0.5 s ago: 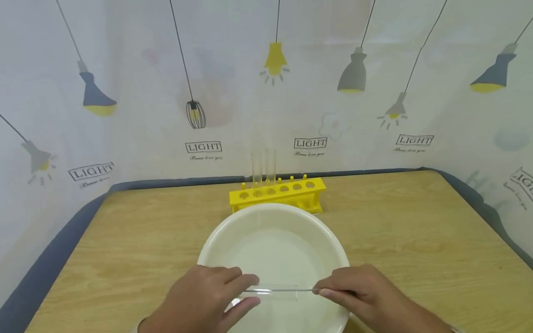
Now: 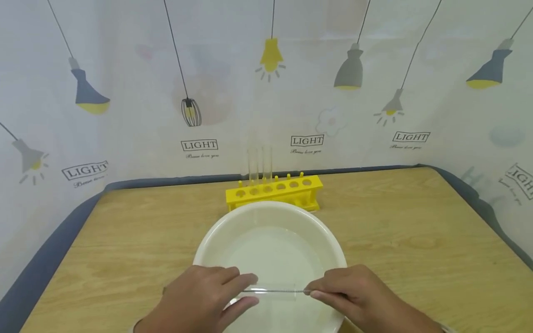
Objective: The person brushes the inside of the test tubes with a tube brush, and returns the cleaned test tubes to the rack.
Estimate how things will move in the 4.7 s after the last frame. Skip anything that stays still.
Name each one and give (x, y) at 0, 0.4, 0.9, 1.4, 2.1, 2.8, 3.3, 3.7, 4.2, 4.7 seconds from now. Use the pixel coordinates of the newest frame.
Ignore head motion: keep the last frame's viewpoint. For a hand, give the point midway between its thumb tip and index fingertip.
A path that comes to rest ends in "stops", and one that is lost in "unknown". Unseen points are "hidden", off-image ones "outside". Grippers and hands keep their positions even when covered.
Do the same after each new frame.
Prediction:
clear glass test tube: (253, 291) (252, 289) (253, 290) (253, 289) (251, 285) (248, 282) (245, 279) (244, 277) (243, 274) (240, 271)
wire-handled tube brush: (271, 291) (276, 290) (282, 289) (283, 288) (287, 284) (291, 277) (293, 275) (294, 272) (294, 269) (295, 266)
left hand: (259, 287) (257, 285) (255, 286) (253, 285) (252, 282) (251, 278) (249, 276) (248, 274) (248, 272) (245, 270)
right hand: (309, 291) (317, 294) (331, 292) (332, 290) (335, 285) (342, 279) (342, 273) (345, 271) (348, 268) (348, 264)

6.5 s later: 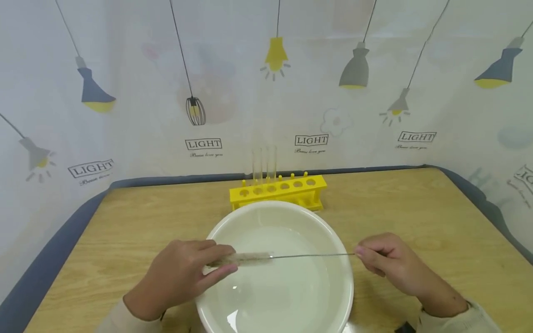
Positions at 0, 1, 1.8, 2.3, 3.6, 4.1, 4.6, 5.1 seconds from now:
clear glass test tube: (232, 259) (229, 257) (227, 252) (223, 251) (219, 247) (220, 247) (222, 249) (225, 255)
wire-handled tube brush: (301, 255) (304, 250) (307, 245) (312, 239) (320, 232) (318, 232) (317, 234) (307, 242)
left hand: (238, 259) (234, 255) (231, 252) (229, 249) (222, 246) (222, 247) (226, 251) (228, 253)
right hand: (364, 255) (373, 246) (377, 241) (383, 234) (387, 227) (384, 226) (381, 228) (372, 233)

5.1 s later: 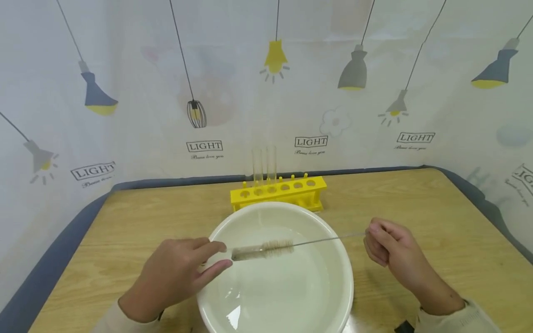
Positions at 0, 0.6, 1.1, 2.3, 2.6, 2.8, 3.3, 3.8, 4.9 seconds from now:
clear glass test tube: (227, 255) (227, 256) (228, 257) (231, 261) (231, 261) (231, 261) (232, 262) (240, 256) (248, 266)
wire-handled tube brush: (307, 242) (303, 245) (300, 248) (295, 253) (293, 253) (291, 254) (288, 256) (290, 251) (284, 265)
left hand: (229, 253) (230, 254) (232, 256) (233, 260) (234, 260) (233, 260) (234, 262) (244, 256) (251, 267)
right hand: (372, 233) (360, 239) (358, 241) (353, 247) (352, 249) (348, 248) (345, 252) (346, 250) (337, 264)

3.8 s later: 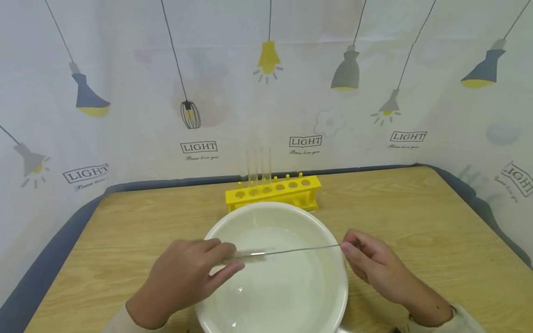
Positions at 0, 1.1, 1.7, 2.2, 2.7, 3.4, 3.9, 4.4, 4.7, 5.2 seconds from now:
clear glass test tube: (235, 256) (243, 266) (251, 277) (254, 282) (254, 286) (255, 284) (252, 279) (247, 273) (246, 270) (240, 264)
wire-handled tube brush: (285, 251) (280, 264) (278, 276) (277, 281) (277, 286) (282, 284) (287, 280) (292, 273) (295, 269) (298, 263)
left hand: (238, 257) (246, 267) (255, 275) (258, 279) (257, 281) (259, 280) (255, 275) (251, 270) (251, 268) (244, 262)
right hand: (340, 248) (332, 263) (327, 280) (326, 287) (332, 292) (336, 289) (339, 286) (343, 278) (346, 274) (353, 265)

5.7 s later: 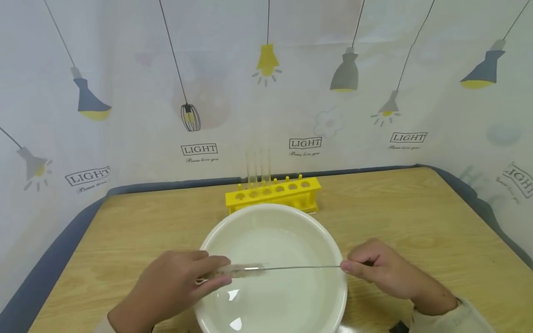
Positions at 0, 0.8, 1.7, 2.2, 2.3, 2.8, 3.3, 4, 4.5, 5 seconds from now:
clear glass test tube: (227, 272) (216, 270) (205, 268) (199, 266) (192, 262) (194, 217) (213, 168) (232, 171) (237, 167) (235, 180)
wire-handled tube brush: (296, 267) (295, 264) (303, 258) (308, 254) (311, 248) (310, 259) (308, 263) stops
left hand: (234, 268) (222, 269) (212, 266) (205, 264) (200, 260) (193, 215) (222, 165) (238, 161) (242, 173) (242, 184)
right hand: (353, 267) (355, 263) (367, 252) (374, 248) (377, 245) (367, 250) (361, 254) (357, 256) stops

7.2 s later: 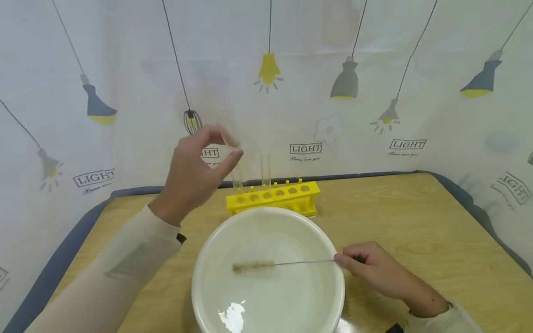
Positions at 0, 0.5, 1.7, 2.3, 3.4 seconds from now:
wire-handled tube brush: (298, 263) (296, 264) (299, 258) (311, 246) (314, 234)
clear glass test tube: (231, 142) (224, 214) (216, 250) (212, 252) (213, 254)
left hand: (241, 151) (229, 209) (223, 246) (219, 251) (219, 251)
right hand: (340, 261) (336, 253) (341, 250) (363, 231) (372, 226)

